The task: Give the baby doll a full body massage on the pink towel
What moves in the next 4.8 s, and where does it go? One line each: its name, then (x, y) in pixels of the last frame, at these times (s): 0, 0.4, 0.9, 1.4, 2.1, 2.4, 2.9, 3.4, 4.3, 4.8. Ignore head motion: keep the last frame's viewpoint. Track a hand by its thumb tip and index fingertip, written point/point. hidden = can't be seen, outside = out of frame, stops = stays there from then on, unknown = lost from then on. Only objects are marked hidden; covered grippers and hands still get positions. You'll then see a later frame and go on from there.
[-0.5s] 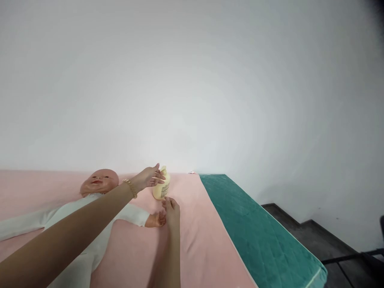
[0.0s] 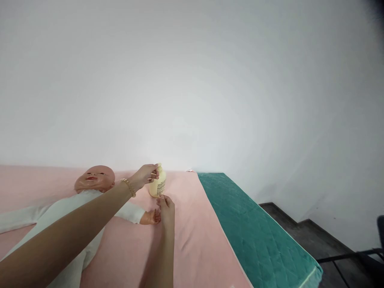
baby doll in white clothes: (71, 221) (71, 221) (71, 221) (71, 221) (62, 225) (71, 226) (78, 228) (73, 225) (74, 226) (78, 226)
left hand: (164, 164)/(158, 171) (161, 163)/(156, 175) (105, 193)/(133, 177) (58, 198)/(77, 182) (45, 206)/(52, 219) (56, 245)/(80, 230) (63, 212)/(78, 198) (42, 221)/(64, 202) (61, 245)/(79, 239) (65, 214)/(81, 199)
right hand: (160, 195)/(158, 197) (163, 194)/(160, 195) (105, 194)/(116, 175) (26, 216)/(53, 190) (70, 214)/(73, 198) (102, 204)/(105, 194) (104, 204)/(107, 194) (20, 247)/(3, 249) (108, 205)/(110, 194) (107, 205)/(110, 194)

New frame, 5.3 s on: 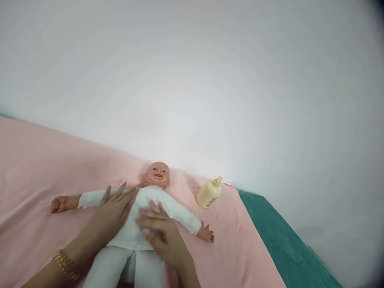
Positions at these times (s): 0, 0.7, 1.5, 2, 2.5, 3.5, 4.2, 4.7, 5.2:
baby doll in white clothes: (143, 219) (142, 220) (141, 219) (142, 219) (142, 219) (141, 219) (143, 222) (142, 219) (143, 227)
left hand: (128, 203)/(138, 191) (130, 202)/(139, 191) (152, 248)/(161, 249) (135, 204)/(143, 192) (132, 205)/(141, 193) (135, 205)/(143, 193) (115, 192)/(115, 177) unknown
right hand: (143, 229)/(134, 218) (157, 209)/(160, 195) (169, 208)/(167, 197) (169, 209)/(168, 197) (130, 257)/(119, 244) (155, 212)/(162, 196) (182, 223)/(183, 206) (209, 242)/(204, 224) (199, 225)/(206, 201)

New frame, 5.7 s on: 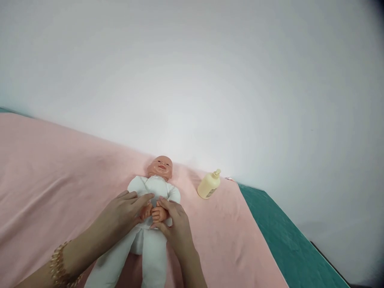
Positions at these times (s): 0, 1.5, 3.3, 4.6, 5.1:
left hand: (137, 207)/(152, 200) (94, 171)/(95, 165) unknown
right hand: (152, 226)/(157, 199) (207, 198)/(210, 194) (209, 201)/(207, 202) (158, 218)/(157, 209) (210, 197)/(207, 196)

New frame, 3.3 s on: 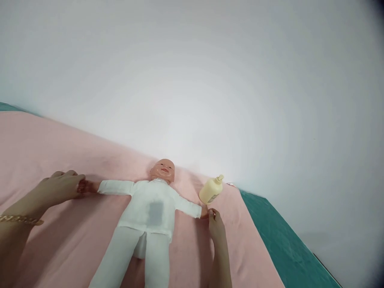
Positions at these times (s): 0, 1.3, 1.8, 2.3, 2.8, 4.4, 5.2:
right hand: (211, 207)/(209, 208) (162, 222)/(161, 214) (212, 203)/(209, 201) unknown

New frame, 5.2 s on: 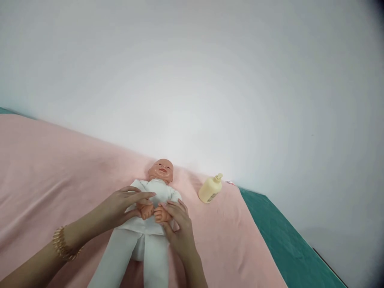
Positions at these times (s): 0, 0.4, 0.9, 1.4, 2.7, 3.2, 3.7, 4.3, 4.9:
right hand: (163, 220)/(162, 205) (164, 219)/(160, 205) (207, 203)/(204, 201) (208, 204)/(203, 206) (175, 212)/(180, 198) (208, 203)/(206, 208) (208, 203)/(206, 203) (181, 208)/(189, 192) (163, 221)/(155, 206)

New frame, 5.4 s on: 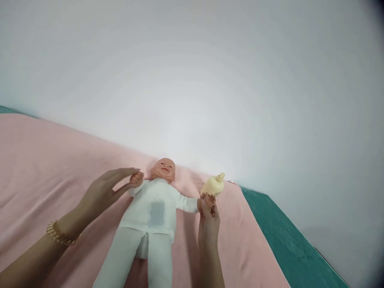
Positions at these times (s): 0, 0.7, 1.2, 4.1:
left hand: (133, 181)/(138, 173) (103, 166)/(101, 169) (91, 171)/(79, 166) (143, 161)/(136, 152)
right hand: (203, 201)/(206, 195) (210, 208)/(213, 210) (210, 209)/(214, 209) (182, 172)/(185, 169)

